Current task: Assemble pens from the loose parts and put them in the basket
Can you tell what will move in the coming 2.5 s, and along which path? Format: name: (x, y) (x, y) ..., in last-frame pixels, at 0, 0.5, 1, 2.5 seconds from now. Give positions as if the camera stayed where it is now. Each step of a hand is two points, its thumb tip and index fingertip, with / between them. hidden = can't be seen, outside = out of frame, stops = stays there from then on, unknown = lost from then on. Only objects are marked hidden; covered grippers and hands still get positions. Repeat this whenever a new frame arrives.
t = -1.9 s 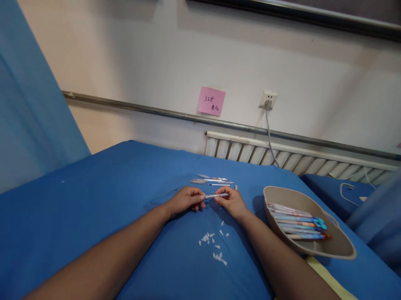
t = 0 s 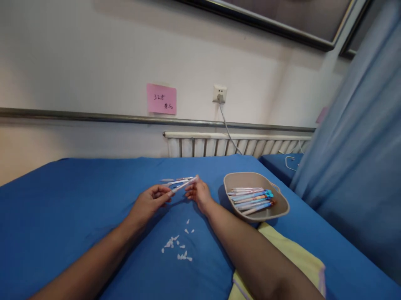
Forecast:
white pen body: (179, 187) (249, 185) hidden hidden
translucent patterned pen cap: (192, 180) (260, 185) hidden hidden
translucent white pen barrel: (161, 189) (161, 189) (161, 189) (160, 198)
left hand: (176, 193)/(171, 194) (242, 186)/(244, 183) (203, 194)/(206, 190) (161, 198)/(161, 198)

